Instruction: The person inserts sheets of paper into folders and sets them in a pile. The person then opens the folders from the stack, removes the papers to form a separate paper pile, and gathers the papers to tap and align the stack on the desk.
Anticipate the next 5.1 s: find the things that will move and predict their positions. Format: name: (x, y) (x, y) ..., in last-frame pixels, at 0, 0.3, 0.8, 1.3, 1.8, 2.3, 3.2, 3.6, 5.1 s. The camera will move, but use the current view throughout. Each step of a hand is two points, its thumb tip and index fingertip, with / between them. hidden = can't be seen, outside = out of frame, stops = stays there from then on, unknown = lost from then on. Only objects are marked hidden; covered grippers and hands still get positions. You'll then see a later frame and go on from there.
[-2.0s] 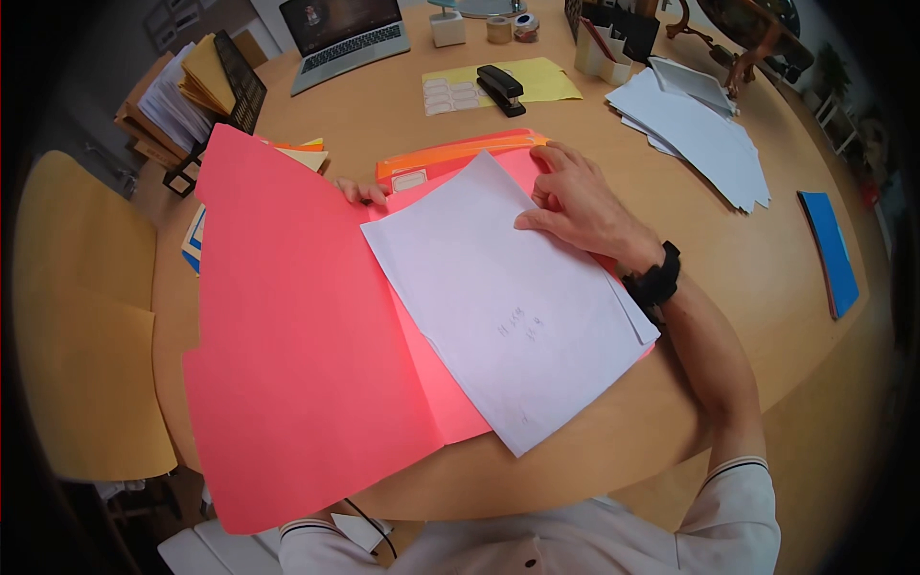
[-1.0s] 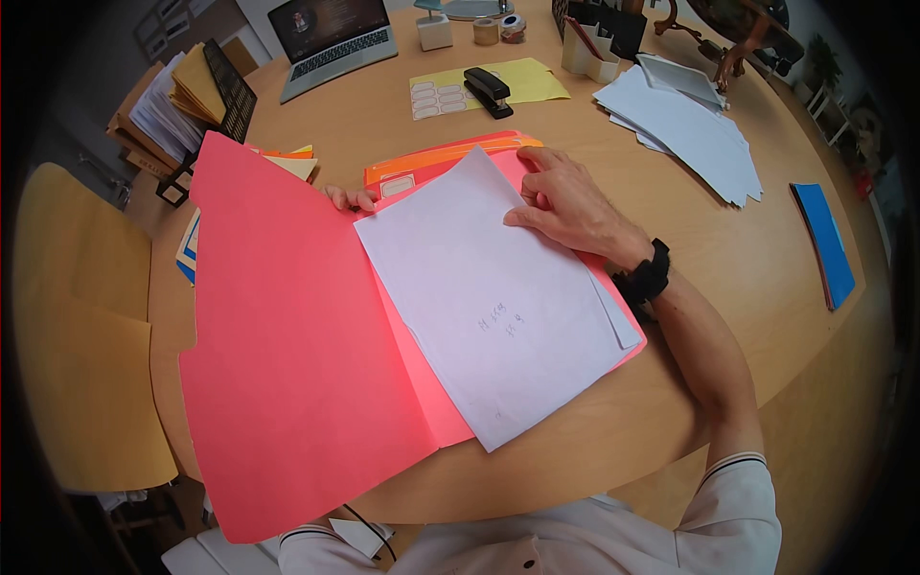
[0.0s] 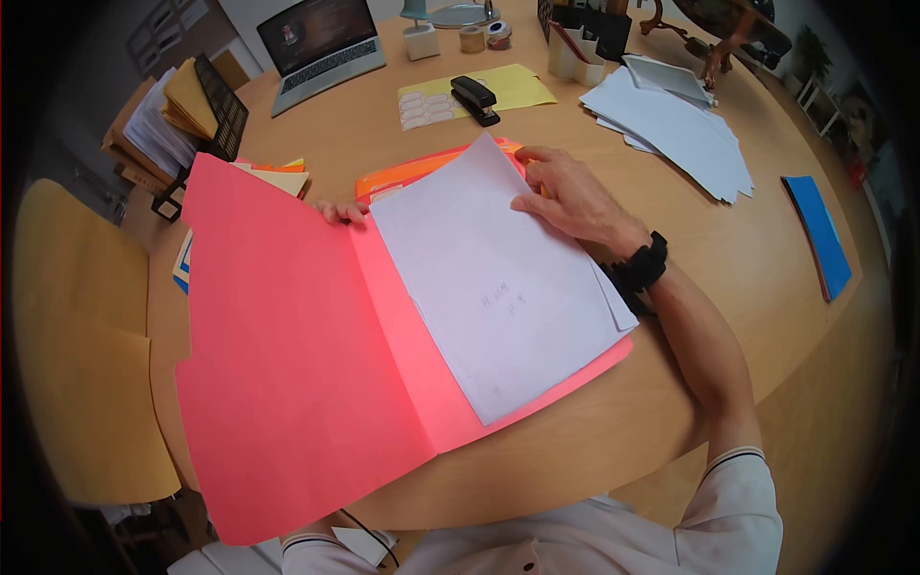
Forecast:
red folder: (381, 342) (385, 341) (388, 338) (389, 338) (386, 339) (385, 339) (487, 298) (455, 218) (242, 227)
white sheets with handwriting: (497, 273) (503, 263) (550, 188) (654, 115) (671, 126) stops
left hand: (326, 211)/(339, 220) (328, 210)/(340, 218) (334, 208)/(345, 214) (339, 207)/(349, 211) (339, 207)/(348, 209) (330, 212)/(338, 213) (365, 207)/(354, 222) (292, 200)/(294, 216) (196, 255)/(199, 254)
right hand: (519, 203)/(544, 196) (529, 194)/(553, 189) (597, 143)/(613, 156) (694, 131)/(692, 148) (709, 158)/(706, 152) (683, 132)/(662, 141) (537, 181)/(564, 207) (547, 169)/(557, 195) (542, 175)/(532, 172)

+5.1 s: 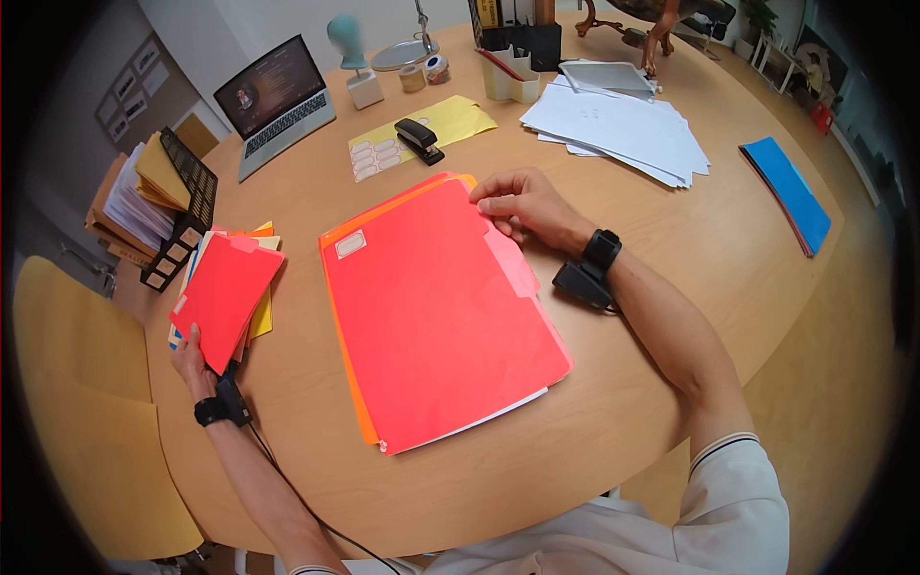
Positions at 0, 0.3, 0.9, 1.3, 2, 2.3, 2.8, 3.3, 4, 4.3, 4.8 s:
red folder: (226, 292) (227, 296) (243, 250) stops
red folder: (438, 313) (438, 313) (438, 313) (443, 312) (447, 323) (445, 325) (437, 323) (358, 378) (351, 392) stops
white paper sheets: hidden hidden hidden hidden hidden hidden hidden (426, 342) (410, 357) (414, 358) (418, 352)
left hand: (188, 322)/(190, 321) (195, 331)/(190, 332) (268, 254)/(270, 242) (347, 271)/(344, 248) (331, 260)/(328, 236) (336, 261)/(332, 237) (323, 258)/(324, 238) (290, 71)/(302, 74) (267, 95)/(280, 98) (271, 95)/(284, 98) (282, 90)/(297, 95)
right hand: (483, 204)/(474, 203) (488, 215)/(474, 201) (491, 231)/(470, 204) (479, 230)/(470, 205) (451, 243)/(465, 193) (448, 246)/(463, 194) (445, 250)/(460, 197) (448, 262)/(459, 199) (448, 296)/(483, 256) (451, 300)/(478, 267) (454, 290)/(482, 272)

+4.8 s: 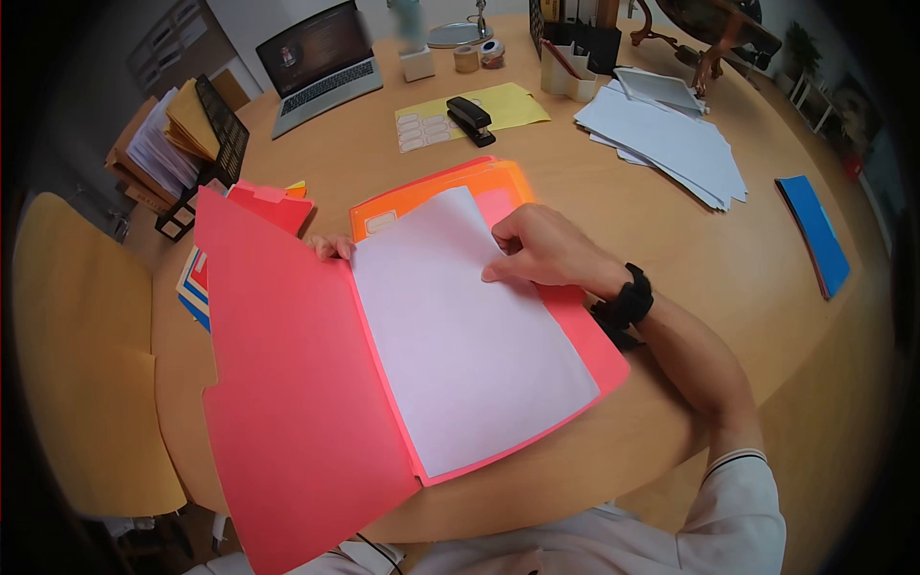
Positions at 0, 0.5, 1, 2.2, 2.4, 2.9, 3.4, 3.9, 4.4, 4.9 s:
red folder: (374, 371) (380, 366) (383, 366) (450, 333) (462, 326) (473, 320) (476, 305) (468, 190) (256, 149) (236, 223)
white paper sheets: (463, 333) (510, 179) (607, 143) (658, 129) (662, 136) stops
left hand: (339, 47)/(354, 54) (355, 34)/(370, 42) (361, 35)/(377, 45) unknown
right hand: (498, 275)/(529, 261) (562, 168)/(560, 165) (654, 139)/(646, 147) (678, 138)/(666, 146) (642, 130)/(634, 151) (551, 192)/(570, 216) (523, 234)/(539, 237) (551, 150)/(546, 154) (546, 162)/(536, 164) (539, 185)/(533, 180)

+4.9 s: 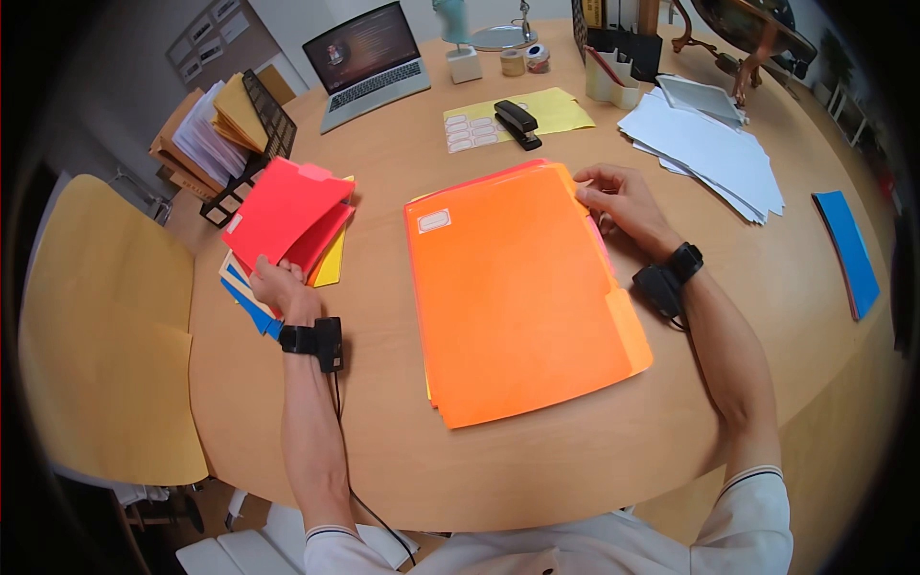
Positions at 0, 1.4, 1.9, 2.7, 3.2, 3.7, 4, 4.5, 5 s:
red folder: (285, 213) (319, 221) stops
orange folder: (520, 292) (529, 293) (527, 291) (518, 291) (486, 291) (491, 295) (400, 331) (411, 343) (413, 345)
white paper sheets: hidden hidden hidden hidden (582, 341) (582, 341) (582, 341) (517, 293) (532, 275)
left hand: (260, 254)/(269, 261) (465, 268)/(442, 219) (459, 258)/(438, 214) (437, 235)/(424, 205) (400, 215)/(415, 195) (369, 206)/(398, 193) (350, 213)/(382, 210) (331, 230)/(360, 228) (328, 236)/(356, 233)
right hand: (582, 191)/(576, 185) (571, 210)/(578, 178) (565, 207)/(572, 181) (556, 229)/(525, 180) (535, 276)/(496, 211) (533, 282)/(491, 205) (527, 294)/(487, 201) (544, 230)/(560, 174) (570, 220)/(586, 192)

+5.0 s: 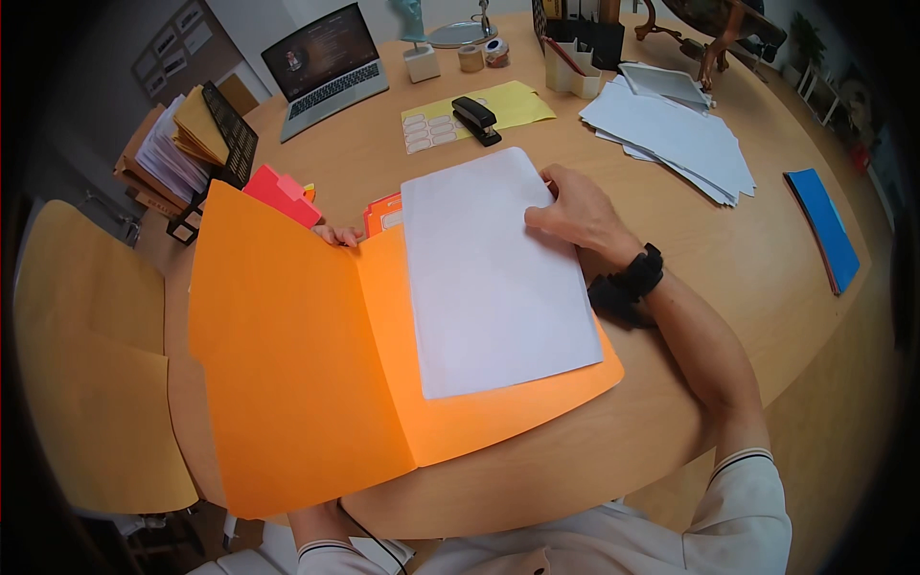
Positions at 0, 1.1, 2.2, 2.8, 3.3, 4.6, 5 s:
orange folder: (381, 352) (400, 349) (455, 321) (470, 307) (481, 315) (365, 176) (255, 231)
white paper sheets: (496, 273) (631, 120) (660, 130) (668, 131) stops
left hand: (287, 247)/(315, 243) (305, 249)/(331, 244) (305, 243)/(331, 248) (331, 217)/(341, 232) (351, 225)/(347, 242) (309, 220)/(318, 208) (222, 263)/(224, 260)
right hand: (532, 214)/(548, 185) (683, 146)/(685, 151) (711, 154)/(703, 153) (608, 134)/(619, 169) (553, 184)/(568, 208) (534, 179)/(524, 185) (545, 184)/(538, 185)

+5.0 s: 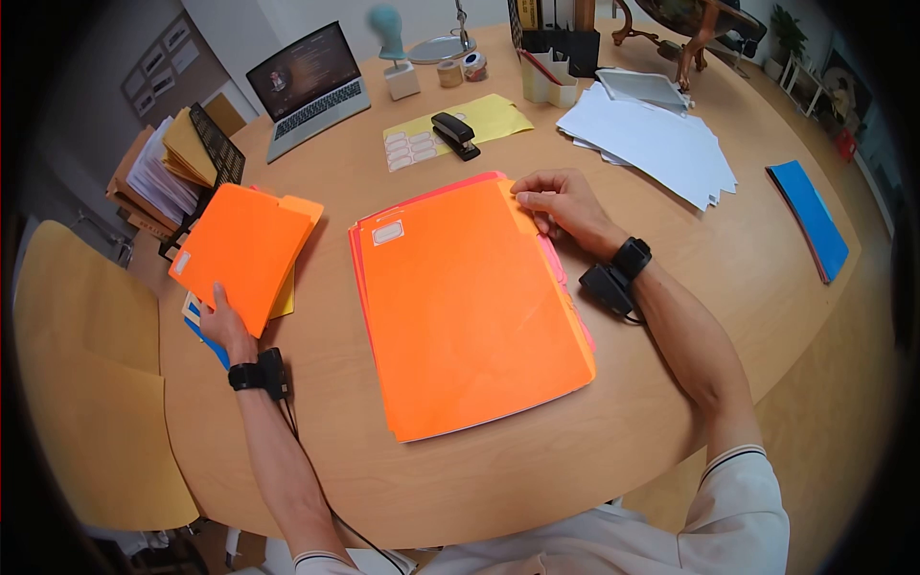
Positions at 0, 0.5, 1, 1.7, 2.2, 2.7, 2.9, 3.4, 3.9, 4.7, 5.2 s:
orange folder: (244, 252) (250, 269) (293, 224) stops
orange folder: (471, 305) (471, 305) (474, 305) (459, 305) (436, 301) (436, 304) (357, 350) (362, 360) (366, 360) stops
white paper sheets: hidden hidden hidden hidden (536, 347) (536, 347) (536, 347) (462, 310) (466, 305) (472, 256) (550, 166)
left hand: (214, 283)/(215, 281) (204, 300)/(190, 307) (399, 280)/(372, 228) (407, 281)/(373, 224) (370, 243)/(364, 212) (314, 225)/(346, 219) (321, 229)/(338, 230) (298, 245)/(317, 247) (295, 244)/(315, 247) (292, 246)/(314, 251) (291, 248)/(315, 255)
right hand: (522, 196)/(516, 196) (516, 213)/(512, 205) (516, 216)/(507, 206) (497, 227)/(471, 197) (468, 297)/(428, 227) (465, 293)/(428, 212) (465, 294)/(433, 216) (477, 265)/(465, 214) (497, 231)/(507, 191) (532, 188)/(538, 190) (626, 145)/(627, 148)

